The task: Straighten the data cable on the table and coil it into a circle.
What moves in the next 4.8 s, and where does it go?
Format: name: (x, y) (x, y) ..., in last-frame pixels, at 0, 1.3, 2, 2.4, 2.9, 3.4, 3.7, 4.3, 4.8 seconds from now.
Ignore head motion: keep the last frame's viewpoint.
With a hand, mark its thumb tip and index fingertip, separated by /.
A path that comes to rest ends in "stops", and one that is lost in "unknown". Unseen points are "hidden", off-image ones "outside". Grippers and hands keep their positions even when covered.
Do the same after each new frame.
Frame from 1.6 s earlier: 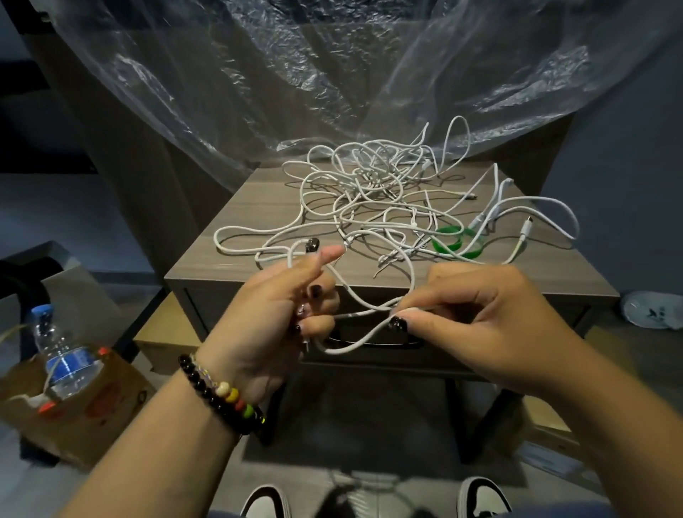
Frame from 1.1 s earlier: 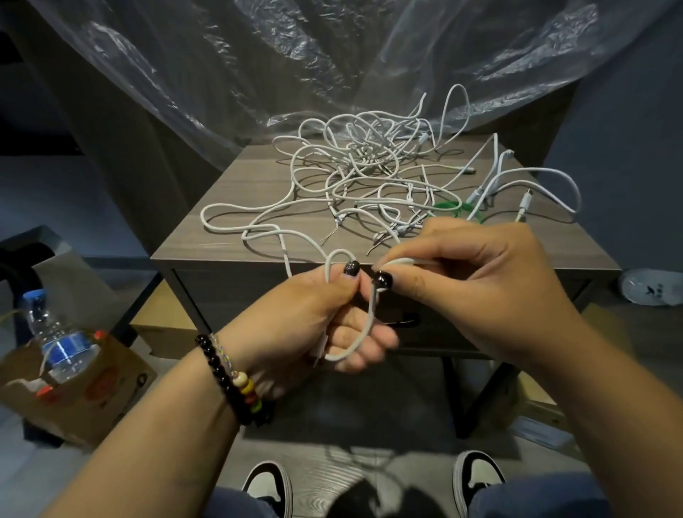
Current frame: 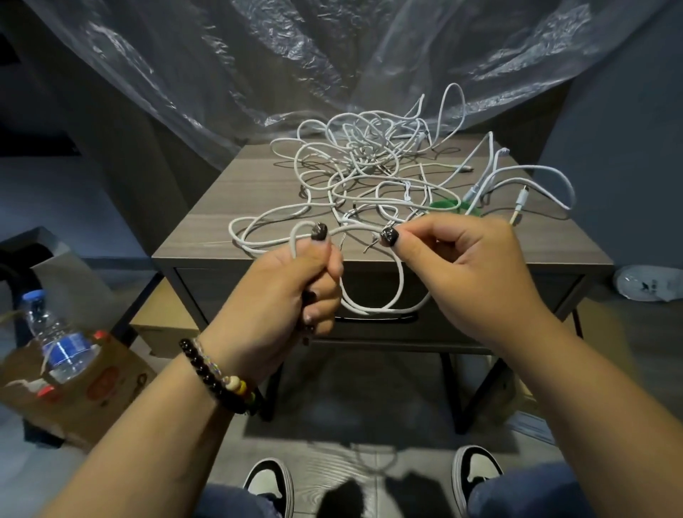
white data cable: (341, 240) (283, 257) (268, 285) (294, 289) (314, 270) (310, 267) (299, 266) (327, 270) (287, 225)
left hand: (331, 237)/(336, 268) (252, 200)/(275, 217) (233, 192)/(245, 203) (281, 201)/(287, 214) (328, 234)/(347, 249) (316, 228)/(333, 249) (270, 209)/(290, 229) (338, 272)/(341, 304) (292, 222)/(303, 249)
right hand: (391, 237)/(382, 244) (331, 295)/(314, 299) (321, 317)/(295, 313) (351, 287)/(350, 289) (356, 280)/(354, 282) (350, 288)/(364, 287) (377, 267)/(382, 271) (386, 239)/(384, 240) (463, 237)/(477, 207)

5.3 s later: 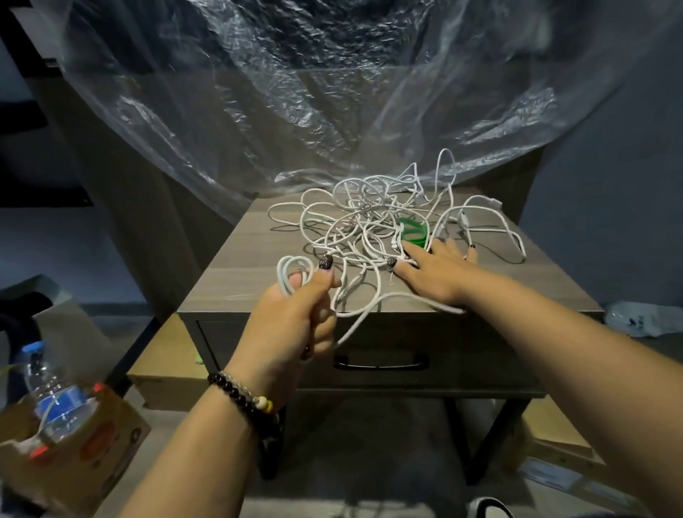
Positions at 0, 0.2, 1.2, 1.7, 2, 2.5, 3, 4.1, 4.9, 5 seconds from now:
white data cable: (304, 276) (291, 266) (256, 243) (302, 254) (272, 253) (313, 263) (305, 263) (301, 271) (279, 316) (273, 317)
tangle of white cables: (379, 214) (365, 203) (375, 212) stops
green strap ring: (412, 232) (400, 216) (410, 223) stops
left hand: (329, 269)/(336, 286) (314, 260)/(326, 276) (285, 231)/(298, 253) (329, 258)/(332, 284) (309, 248)/(286, 283) (346, 272)/(303, 309) (303, 245)/(292, 298) (341, 254)/(345, 275) (231, 240)/(265, 238) (219, 239)/(256, 236)
right hand: (394, 261)/(401, 239) (383, 239)/(393, 222) (337, 300)/(342, 230) (392, 237)/(415, 212) (395, 274)/(388, 223) (383, 295)/(377, 260) (383, 301)/(375, 315) (347, 330)/(344, 352) (339, 366)/(332, 378) (350, 358)/(344, 373)

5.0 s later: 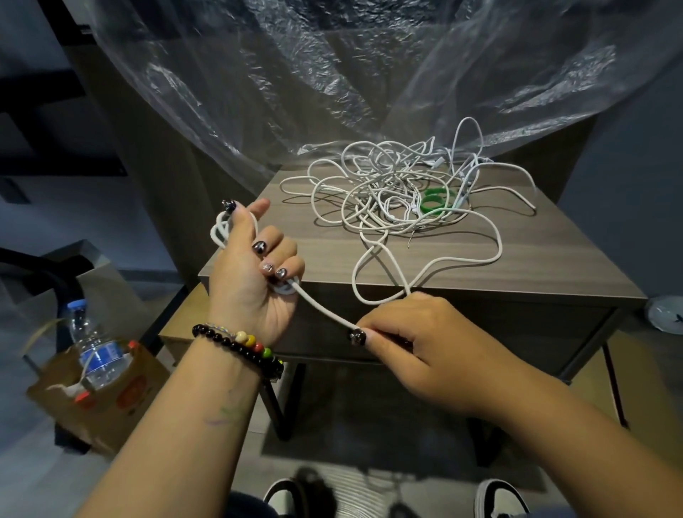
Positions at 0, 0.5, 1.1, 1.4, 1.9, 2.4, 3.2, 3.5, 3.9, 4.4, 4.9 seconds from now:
white data cable: (286, 283) (295, 297) (288, 305) (308, 294) (347, 322) (353, 311) (283, 232) (285, 233) (257, 222) (259, 222) (305, 199)
tangle of white cables: (400, 187) (400, 187) (400, 187) (400, 187) (400, 187) (400, 187) (392, 181) (379, 176) (387, 175) (378, 179) (391, 179)
left hand: (236, 203)/(272, 201) (254, 185)/(298, 234) (272, 214)/(323, 234) (306, 228)/(353, 253) (370, 264)/(385, 303) (388, 279)/(394, 305) (335, 242)/(312, 256) (326, 237)/(304, 253) (298, 214)/(277, 223) (293, 219)/(287, 238) (349, 200)/(366, 205)
right hand: (361, 328)/(355, 343) (407, 295)/(409, 297) (401, 291)/(397, 286) (394, 281)/(396, 276) (390, 280)/(388, 273) (402, 269)/(401, 253) (399, 247)/(399, 228) (373, 211)/(383, 210) (357, 227)/(361, 227) (360, 155)/(360, 168) (344, 129)/(344, 136)

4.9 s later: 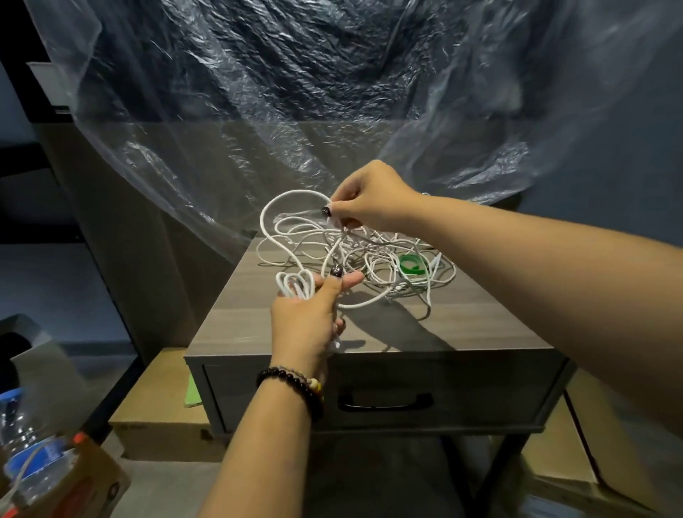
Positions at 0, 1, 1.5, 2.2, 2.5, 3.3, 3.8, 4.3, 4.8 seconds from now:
white data cable: (299, 276) (320, 281) (311, 285) (255, 276) (257, 279) (259, 291) (358, 364) (307, 307) (331, 324)
left hand: (341, 276)/(358, 282) (353, 287)/(342, 275) (334, 285)/(337, 283) (287, 261)/(283, 267) (285, 268)/(286, 275) (305, 291)/(317, 296) (403, 399)/(399, 401) (340, 293)/(353, 314) (390, 318)/(383, 319)
right hand: (330, 212)/(332, 219) (388, 184)/(389, 187) (374, 187)/(373, 191) (323, 375)/(315, 320) (368, 309)/(373, 300) (410, 267)/(371, 233) (422, 324)/(403, 299) (421, 322)/(402, 328) (395, 348)/(378, 361)

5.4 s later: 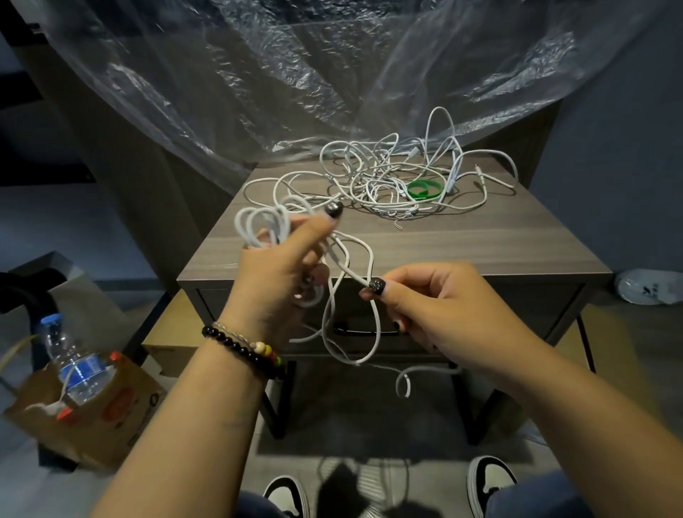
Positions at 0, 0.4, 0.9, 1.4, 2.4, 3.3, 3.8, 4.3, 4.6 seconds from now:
white data cable: (272, 230) (287, 230) (295, 285) (295, 293) (310, 258) (326, 248) (308, 238) (299, 238) (298, 258)
left hand: (342, 220)/(324, 226) (329, 207)/(331, 235) (249, 195)/(298, 208) (280, 199)/(310, 222) (332, 226)/(335, 262) (356, 250)/(369, 267) (341, 232)/(378, 227) (344, 213)/(346, 244) (292, 197)/(311, 234)
right hand: (378, 284)/(363, 300) (353, 308)/(333, 311) (353, 328)/(334, 339) (367, 300)/(380, 314) (408, 262)/(406, 257) (424, 234)/(408, 233) (379, 287)/(359, 286) (363, 301)/(343, 310) (362, 297)/(349, 315)

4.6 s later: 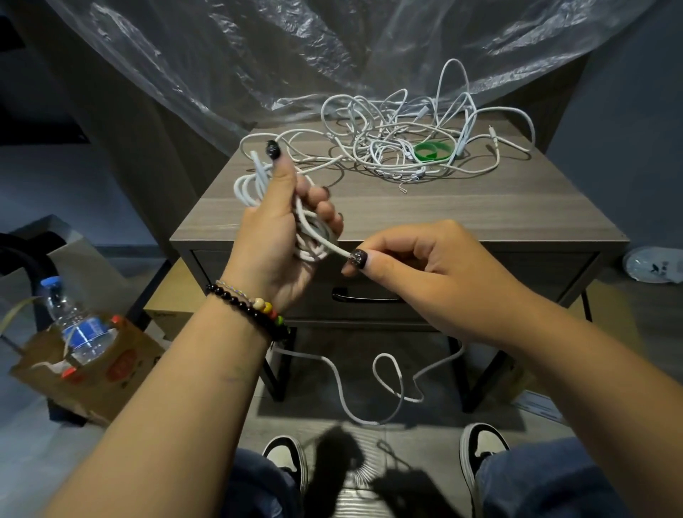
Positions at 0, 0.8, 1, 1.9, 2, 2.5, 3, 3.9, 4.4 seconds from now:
white data cable: (293, 214) (281, 218) (265, 226) (265, 239) (285, 244) (337, 258) (300, 212) (277, 194) (303, 197)
left hand: (288, 148)/(307, 188) (267, 155)/(290, 177) (237, 160)/(253, 185) (265, 162)/(273, 182) (302, 173)/(310, 194) (366, 213)/(379, 245) (329, 179)/(332, 213) (302, 172)/(313, 200) (362, 197)/(372, 197)
right hand: (361, 257)/(346, 276) (344, 262)/(338, 288) (375, 246)/(365, 278) (379, 248)/(375, 262) (385, 240)/(383, 253) (388, 229)/(378, 234) (431, 203)/(427, 213) (424, 202)/(411, 209) (378, 247)/(367, 260)

